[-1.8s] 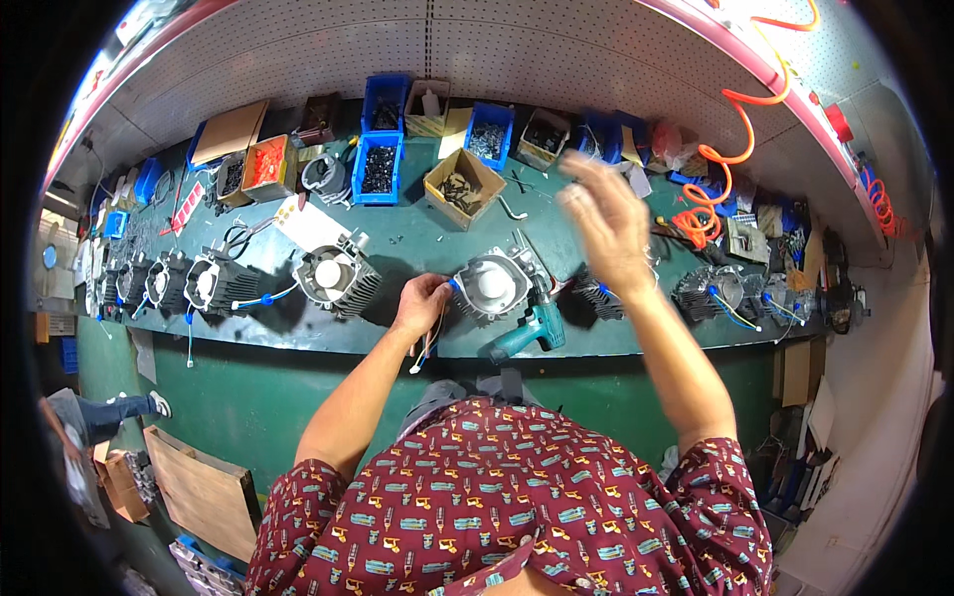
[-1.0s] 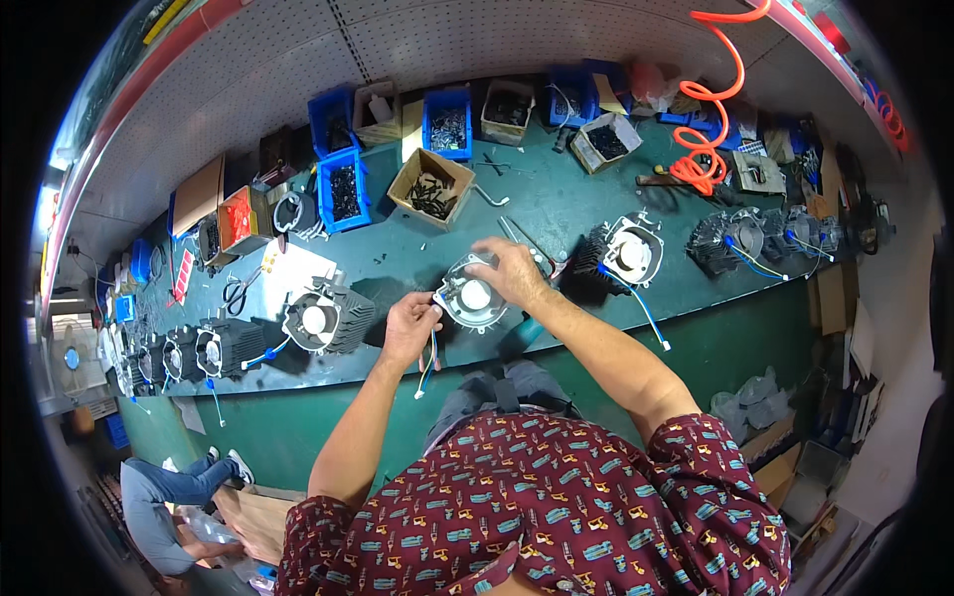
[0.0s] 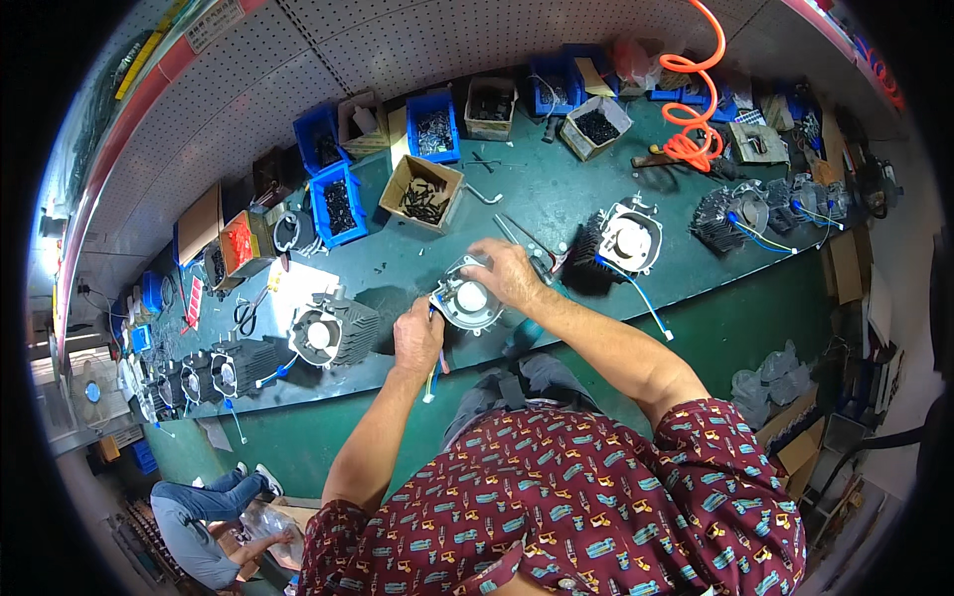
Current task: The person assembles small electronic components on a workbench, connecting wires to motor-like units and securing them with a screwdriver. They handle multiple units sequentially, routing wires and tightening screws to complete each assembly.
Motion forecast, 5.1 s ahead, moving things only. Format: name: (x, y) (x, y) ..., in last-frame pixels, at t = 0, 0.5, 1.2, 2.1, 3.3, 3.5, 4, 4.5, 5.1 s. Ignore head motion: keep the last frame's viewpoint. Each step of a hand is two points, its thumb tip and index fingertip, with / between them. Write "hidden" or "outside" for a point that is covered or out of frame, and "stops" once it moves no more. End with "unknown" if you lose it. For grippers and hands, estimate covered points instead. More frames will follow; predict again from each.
left hand: (436, 313)/(431, 304) (437, 311)/(439, 307) (436, 316)/(439, 323) (433, 316)/(439, 327) (436, 317)/(441, 328) (434, 320)/(438, 335) (436, 326)/(442, 337) (438, 322)/(431, 325) (430, 316)/(437, 329)

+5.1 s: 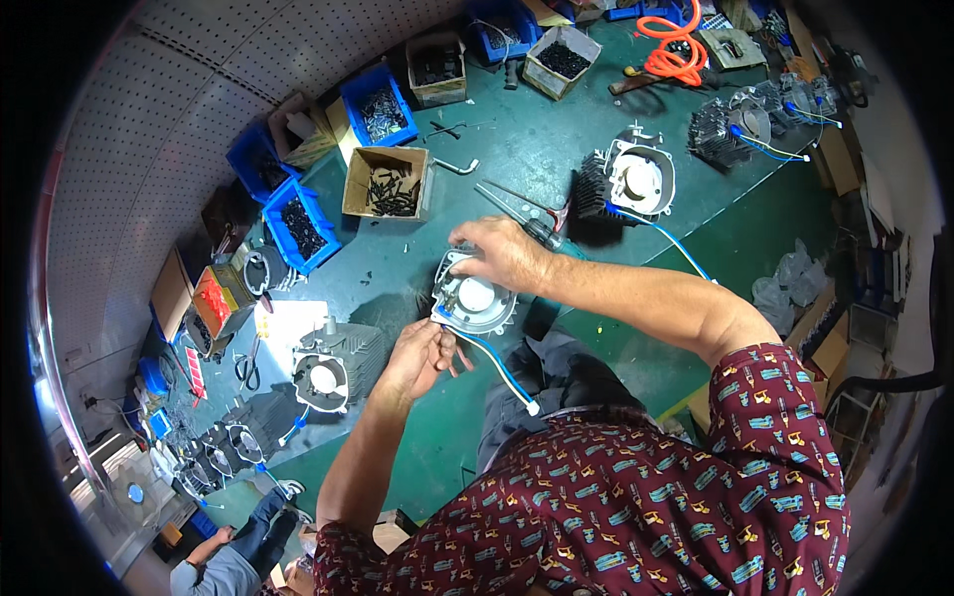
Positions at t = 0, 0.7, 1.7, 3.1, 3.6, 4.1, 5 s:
left hand: (438, 318)/(449, 330) (437, 331)/(448, 332) (346, 419)/(346, 409) (332, 374)/(320, 361) (325, 379)/(327, 373) (330, 383)/(329, 375) (327, 390)/(326, 387)
right hand: (458, 272)/(457, 242) (460, 267)/(455, 237) (349, 443)/(358, 438) (338, 438)/(361, 422) (317, 340)/(322, 311) (313, 350)/(317, 324) (316, 353)/(318, 328)

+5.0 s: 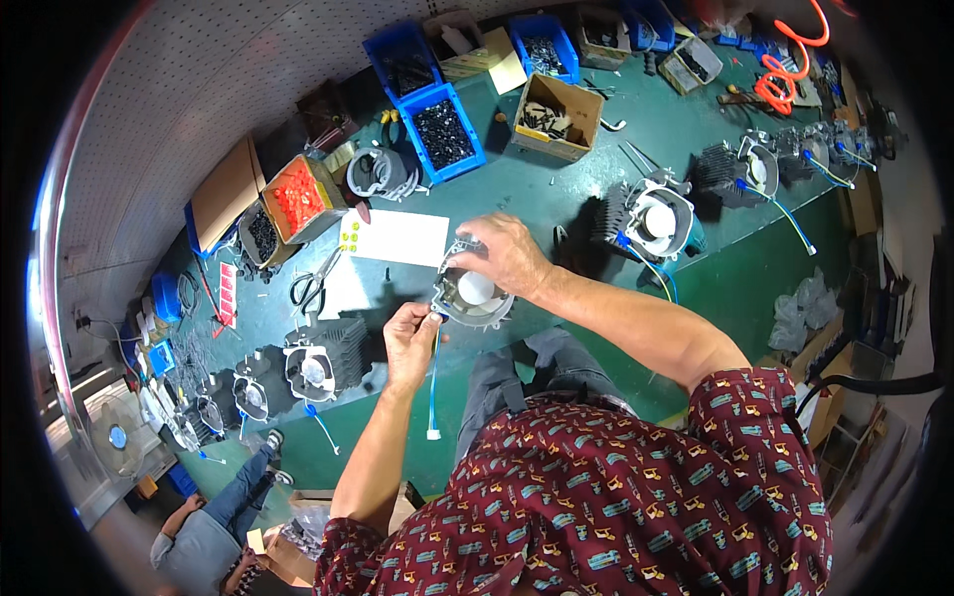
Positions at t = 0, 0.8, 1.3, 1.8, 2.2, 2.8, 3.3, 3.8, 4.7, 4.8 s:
left hand: (436, 315)/(436, 312) (433, 319)/(429, 319) (433, 317)/(429, 307) (438, 312)/(437, 304) (445, 308)/(442, 302) (450, 303)/(445, 295) (443, 317)/(437, 315) (434, 316)/(430, 312) (438, 326)/(427, 321) (436, 328)/(428, 322)
right hand: (455, 263)/(464, 234) (448, 268)/(458, 238) (454, 266)/(460, 226) (456, 295)/(449, 257) (460, 288)/(453, 251) (465, 256)/(467, 215) (466, 256)/(471, 228) stops

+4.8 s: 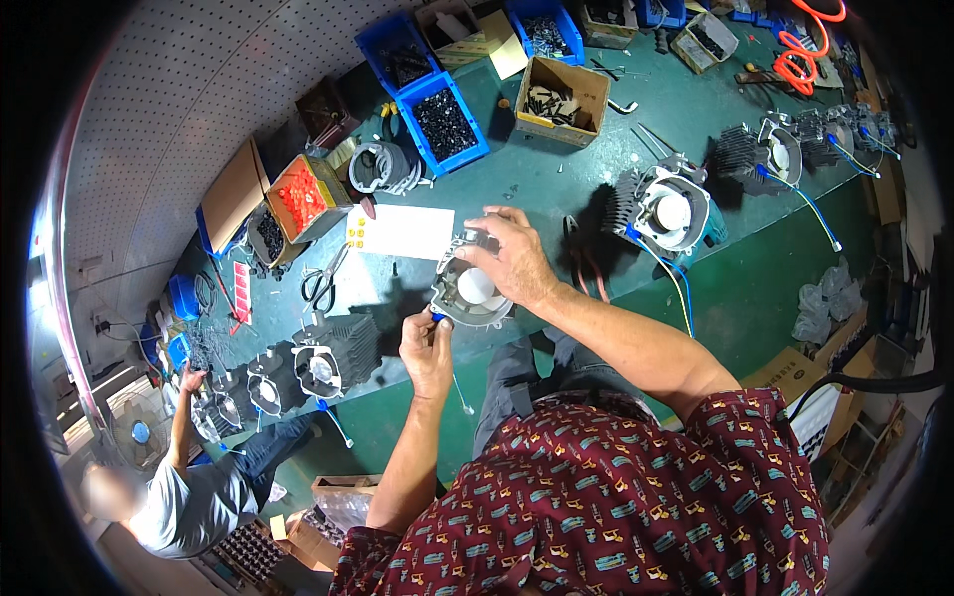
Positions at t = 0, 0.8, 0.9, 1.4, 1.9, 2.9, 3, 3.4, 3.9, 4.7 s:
finned metal motor housing with wires: (474, 286) (479, 288) (479, 288) (479, 287) (480, 289) (481, 284) (482, 282) (494, 272) stops
left hand: (443, 324)/(434, 318) (444, 319)/(437, 320) (442, 316)/(435, 317) (436, 311)/(438, 307) (447, 323)/(439, 310) (444, 312)/(443, 309) (446, 311)/(444, 302) (460, 304)/(451, 298) stops
right hand: (464, 256)/(470, 225) (467, 258)/(476, 227) (467, 257)/(477, 227) (467, 257)/(478, 226) (468, 258)/(476, 227) (469, 253)/(478, 223) (472, 251)/(482, 222) (482, 242)/(490, 217) (482, 238)/(489, 215) (478, 246)/(488, 220)

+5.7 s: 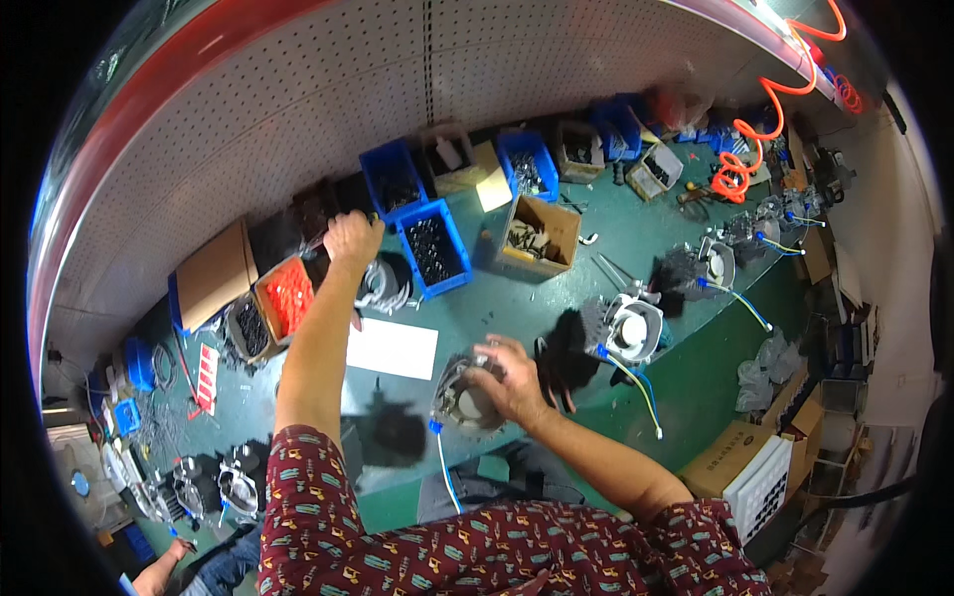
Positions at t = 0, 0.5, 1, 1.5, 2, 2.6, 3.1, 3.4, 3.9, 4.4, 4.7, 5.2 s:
yellow and green handled pliers: (403, 338) (426, 430) (448, 493) (438, 478) (432, 467) (407, 463) (426, 426) hidden hidden hidden (372, 463) (442, 509)
left hand: (377, 223)/(360, 224) (405, 458)/(396, 427) (406, 509)/(400, 474) (409, 480)/(385, 458) (394, 476)/(373, 446) (349, 473)/(343, 434) (437, 414)/(425, 394) (444, 409)/(432, 400) (446, 421)/(436, 418) (439, 437)/(432, 430) (354, 462)/(366, 456) (413, 514)/(418, 512)
right hand: (470, 376)/(480, 350) (493, 383)/(486, 364) (479, 466)/(469, 462) (458, 379)/(442, 341) (449, 368)/(441, 352) (455, 369)/(446, 352) (465, 364)/(455, 348) (470, 363)/(460, 346) (477, 363)/(465, 348) (475, 366)/(464, 349) (468, 376)/(463, 341) (475, 495)/(461, 485)

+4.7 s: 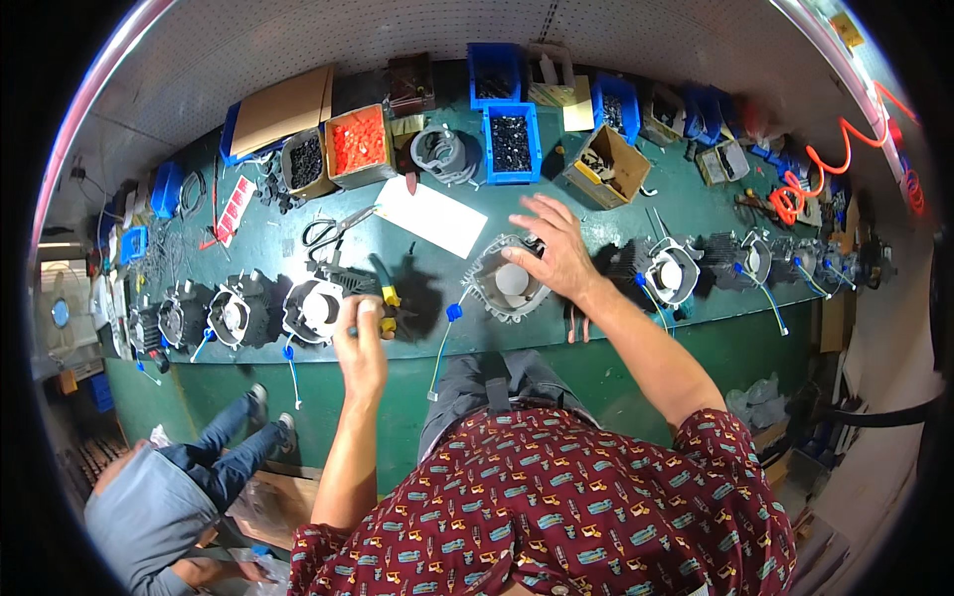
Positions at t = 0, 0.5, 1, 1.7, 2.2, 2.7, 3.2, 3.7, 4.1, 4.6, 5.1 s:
finned metal motor housing with wires: (510, 279) (510, 279) (510, 279) (490, 281) (489, 282) (490, 282) (491, 283) stops
yellow and green handled pliers: (388, 308) (445, 370) (443, 358) (405, 311) (404, 306) (410, 306) (412, 311) (414, 311) (416, 311) (419, 309) (418, 322)
left hand: (368, 304)/(381, 305) (413, 369)/(418, 371) (452, 384)/(453, 396) (406, 330)/(399, 311) (404, 325)/(397, 306) (414, 325)/(404, 310) (422, 326)/(402, 325) (425, 321)/(410, 336) (427, 323)/(411, 339) (432, 320)/(412, 338) (428, 339)/(418, 340)
right hand: (511, 255)/(517, 221) (485, 368)/(475, 352) (521, 269)/(536, 230) (495, 247)/(510, 234) (493, 248)/(510, 233) (494, 249)/(510, 234) (494, 248)/(511, 235) (495, 248)/(510, 238) (495, 249)/(510, 237) (494, 249)/(510, 236) (497, 256)/(511, 240)

